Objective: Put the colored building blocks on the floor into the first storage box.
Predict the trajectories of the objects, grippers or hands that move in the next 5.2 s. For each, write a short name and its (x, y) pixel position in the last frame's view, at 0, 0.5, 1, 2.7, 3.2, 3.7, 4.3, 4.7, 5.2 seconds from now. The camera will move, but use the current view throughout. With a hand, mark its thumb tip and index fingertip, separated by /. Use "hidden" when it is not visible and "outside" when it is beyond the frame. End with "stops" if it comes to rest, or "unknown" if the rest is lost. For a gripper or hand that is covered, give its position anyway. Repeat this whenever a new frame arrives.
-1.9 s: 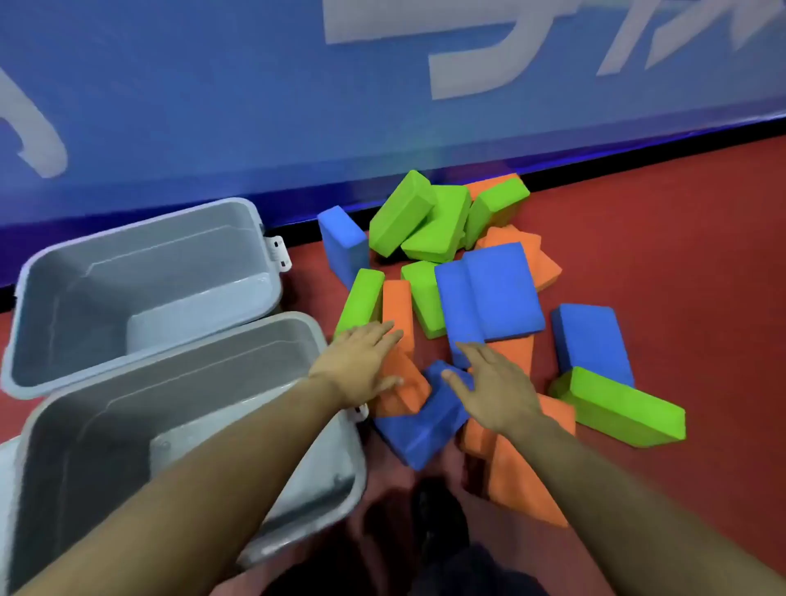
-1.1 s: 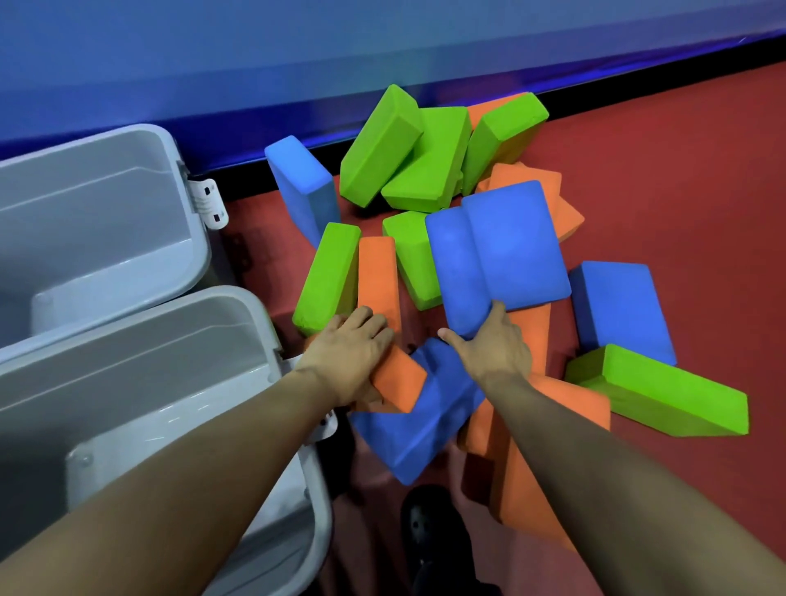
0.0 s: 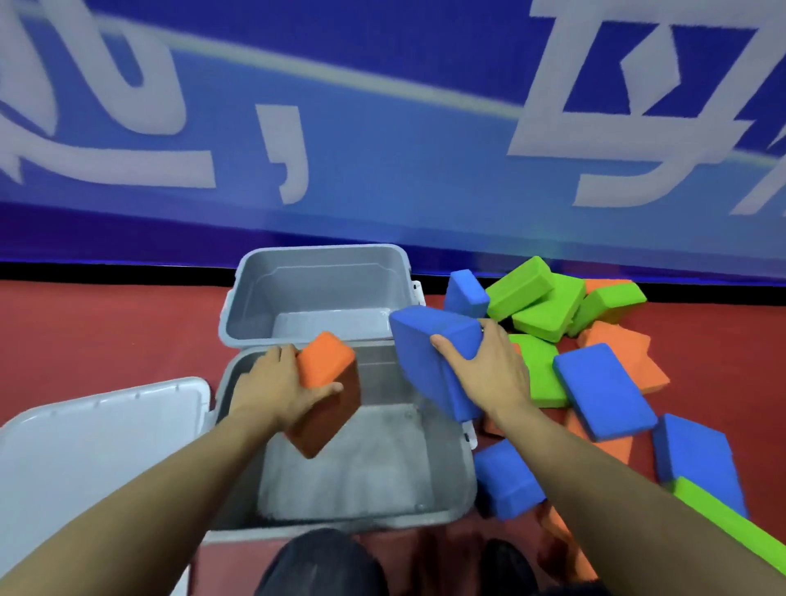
orange foam block: (324, 393) (270, 448) (262, 428) stops
blue foam block: (436, 356) (333, 457) (299, 410) (315, 426) stops
blue foam block: (507, 477) (507, 477) (507, 477) (514, 463) (546, 459) (417, 354) (345, 474) (323, 454) (323, 454)
orange foam block: (626, 526) (626, 526) (626, 526) (628, 547) (622, 510) (503, 374) (430, 453) stops
left hand: (343, 384)/(296, 363) (272, 427)/(239, 409) (371, 401)/(347, 374) (539, 489)/(515, 443) (581, 474)/(549, 460) (443, 369)/(416, 366) (390, 388)/(368, 377) (494, 382)/(475, 359) (470, 388)/(453, 368)
right hand: (436, 337)/(468, 331) (307, 420)/(342, 407) (409, 411)/(428, 383) (586, 507)/(647, 496) (609, 480)/(663, 473) (493, 357)/(533, 325) (454, 410)/(465, 388) (506, 396)/(532, 382) (482, 408)/(521, 391)

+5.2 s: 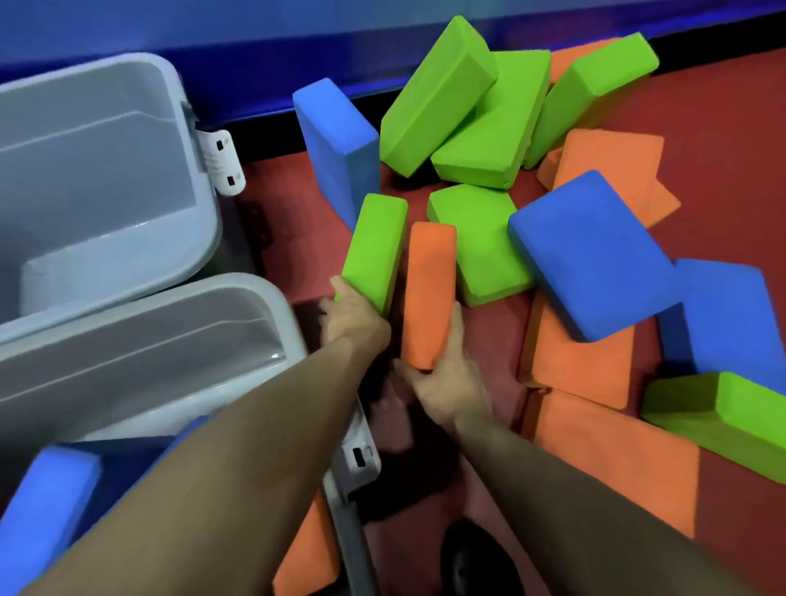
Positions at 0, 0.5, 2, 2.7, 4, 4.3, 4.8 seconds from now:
green foam block: (375, 252) (344, 126) (279, 538) stops
orange foam block: (429, 292) (503, 171) (204, 436) stops
orange foam block: (620, 461) (620, 461) (620, 461) (620, 461) (671, 441) outside hidden
green foam block: (718, 420) (718, 420) (718, 420) (718, 420) outside outside (108, 256)
left hand: (375, 316)/(340, 288) (334, 115)/(175, 74) outside (547, 555)/(449, 412) (642, 397)/(581, 385) outside/(650, 228) unknown
right hand: (396, 358)/(462, 302) (478, 265)/(608, 173) outside/(96, 386) (694, 485)/(713, 399) outside outside unknown

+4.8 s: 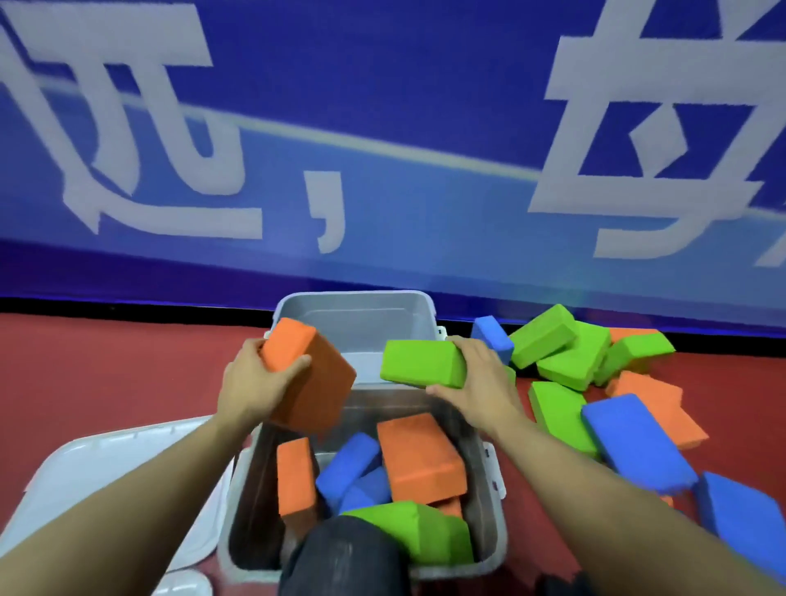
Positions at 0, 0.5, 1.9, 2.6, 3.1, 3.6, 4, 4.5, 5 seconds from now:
orange foam block: (307, 375) (295, 437) hidden hidden hidden (297, 463) stops
green foam block: (432, 365) (384, 439) (376, 476) stops
blue foam block: (637, 442) (637, 442) (637, 442) (638, 441) (601, 425) (570, 391) (424, 348) (350, 418) (377, 411)
orange foam block: (634, 507) (634, 507) (634, 507) (634, 507) (633, 496) (635, 460) (527, 384) (435, 421) (457, 438)
left hand: (311, 357)/(270, 344) (261, 418)/(233, 449) (647, 489)/(611, 461) (636, 473)/(611, 471) (583, 436)/(547, 433) (552, 380)/(512, 381) (398, 356)/(382, 357) (323, 429)/(322, 460) (350, 424)/(341, 442)
right hand: (425, 391)/(448, 342) (379, 463)/(382, 417) (667, 503)/(691, 503) (654, 479)/(676, 487) (623, 513)/(655, 557) (626, 466)/(668, 501) (534, 377)/(571, 393) (458, 421)/(488, 437) (466, 438)/(484, 461)

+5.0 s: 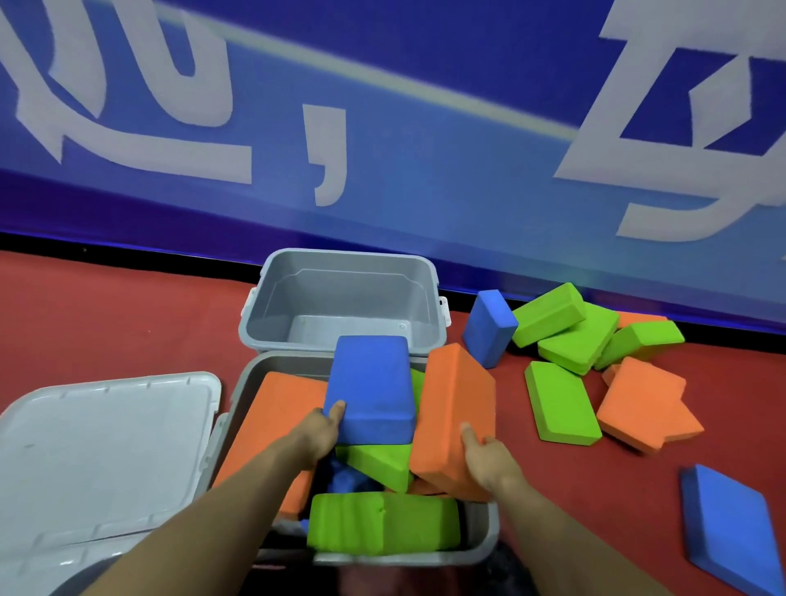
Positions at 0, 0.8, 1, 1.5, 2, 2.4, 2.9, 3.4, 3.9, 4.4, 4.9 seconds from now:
orange foam block: (284, 428) (284, 428) (284, 428) (284, 428) (284, 428) (284, 428) (284, 428) (279, 454) (282, 442) (289, 410) (285, 405)
orange foam block: (273, 436) (273, 436) (285, 441) (295, 441) (283, 427) (295, 410) (310, 382) (314, 329) (314, 333) (322, 331) (316, 331)
left hand: (340, 400)/(329, 417) (242, 414)/(217, 417) (233, 432)/(211, 433) (234, 447)/(230, 471) (219, 392)/(233, 400) (221, 382)/(247, 377) (239, 369)/(257, 363) (295, 425)/(272, 449) (300, 440)/(268, 442) (297, 411)/(270, 408) (295, 406)/(266, 401)
right hand: (466, 424)/(482, 447) (353, 425)/(372, 386) (305, 445)/(322, 400) (257, 464)/(292, 426) (231, 417)/(284, 400) (244, 402)/(267, 401) (256, 369)/(294, 367) (280, 324)/(306, 314) (282, 323)/(305, 315) (292, 319)/(313, 315) (288, 320)/(307, 315)

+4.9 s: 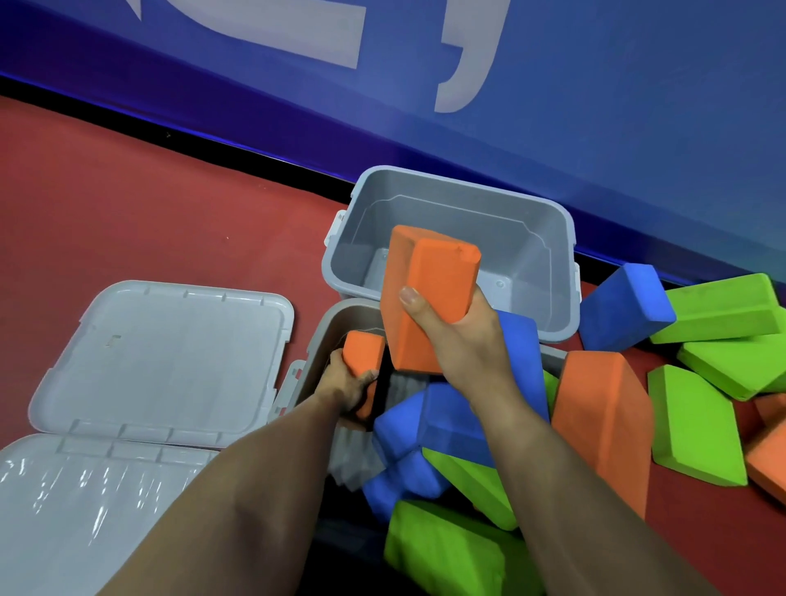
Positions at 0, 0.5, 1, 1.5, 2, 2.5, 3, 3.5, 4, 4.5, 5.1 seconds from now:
orange foam block: (364, 362) (368, 360) (375, 365) (368, 372) (358, 381) (358, 381) (358, 381) (370, 370) (363, 369) (365, 369) (355, 392)
orange foam block: (429, 299) (431, 300) (431, 306) (351, 418) (326, 478) (328, 479) (335, 467) (340, 471) stops
blue foam block: (489, 391) (489, 391) (489, 391) (489, 391) (489, 391) (489, 391) (475, 374) stops
left hand: (378, 372)/(344, 355) (378, 367)/(349, 355) (389, 368)/(350, 351) (302, 359)/(299, 361) (343, 372)/(348, 409) (347, 415)/(340, 412) (349, 412)/(329, 417) (390, 396)/(337, 379) (374, 395)/(342, 394) (378, 400)/(345, 403) (394, 416)/(386, 371)
right hand: (407, 290)/(428, 280) (409, 288)/(432, 282) (411, 292)/(431, 288) (351, 352)/(388, 385) (301, 430)/(346, 455) (348, 427)/(377, 434) (406, 417)/(460, 340) (410, 436)/(464, 344) (410, 428)/(461, 345) (410, 425)/(462, 344) (415, 398)/(472, 331)

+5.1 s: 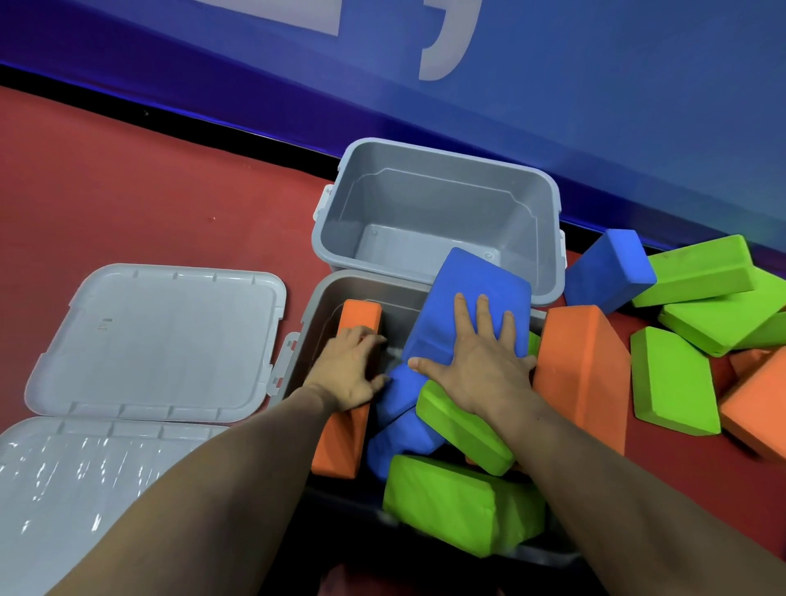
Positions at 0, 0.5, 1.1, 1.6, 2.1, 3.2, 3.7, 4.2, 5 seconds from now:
blue foam block: (394, 399) (394, 399) (394, 399) (394, 399) (394, 399) (394, 385) (415, 367) (406, 361) (396, 358)
green foam block: (462, 505) (462, 505) (462, 505) (462, 505) (448, 514) (444, 500) stops
blue foam block: (464, 326) (456, 272) (396, 264) (357, 287) (362, 293) (323, 271) (323, 261) (323, 261) (329, 256)
left hand: (389, 379)/(380, 338) (396, 298)/(398, 284) (403, 262)/(376, 244) (385, 275)/(349, 262) (391, 274)/(354, 265) (351, 255)/(317, 248) (351, 245)/(320, 244) (352, 246)/(320, 242) (355, 242)/(326, 246)
right hand: (408, 356)/(462, 292) (417, 277)/(481, 247) (429, 247)/(429, 243) (382, 395)/(401, 389) (412, 537)/(410, 445) (383, 429)/(393, 358) (384, 357)/(431, 343) (395, 360)/(429, 340) (400, 340)/(424, 350)

